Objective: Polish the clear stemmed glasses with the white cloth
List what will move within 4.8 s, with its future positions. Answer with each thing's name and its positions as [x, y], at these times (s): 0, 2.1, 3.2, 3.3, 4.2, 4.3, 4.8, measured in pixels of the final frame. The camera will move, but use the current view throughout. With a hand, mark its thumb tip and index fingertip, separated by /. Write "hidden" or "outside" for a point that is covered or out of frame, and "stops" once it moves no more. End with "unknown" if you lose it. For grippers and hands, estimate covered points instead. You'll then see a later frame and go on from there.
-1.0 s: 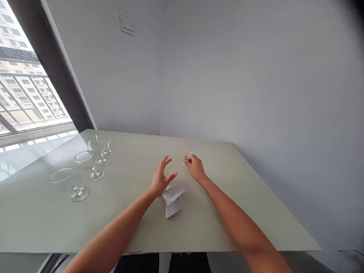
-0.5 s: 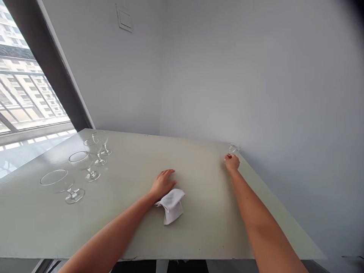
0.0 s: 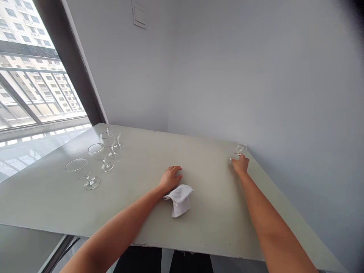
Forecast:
clear stemmed glass: [115, 136] [176, 163] [176, 174] [178, 174] [178, 180] [177, 183] [177, 179]
white cloth: [180, 199] [201, 155] [180, 185] [181, 185] [186, 182] [187, 185] [185, 182]
left hand: [180, 176]/[182, 170] [179, 170]/[171, 154] [175, 175]/[179, 164] [175, 174]/[180, 164] [177, 179]/[176, 184] [176, 177]/[176, 192] [177, 180]/[175, 181]
right hand: [233, 157]/[237, 154] [198, 169]/[195, 159] [181, 176]/[180, 177] [185, 172]/[183, 176] [189, 182]/[185, 182] [191, 185]/[186, 186] [188, 183]/[183, 181]

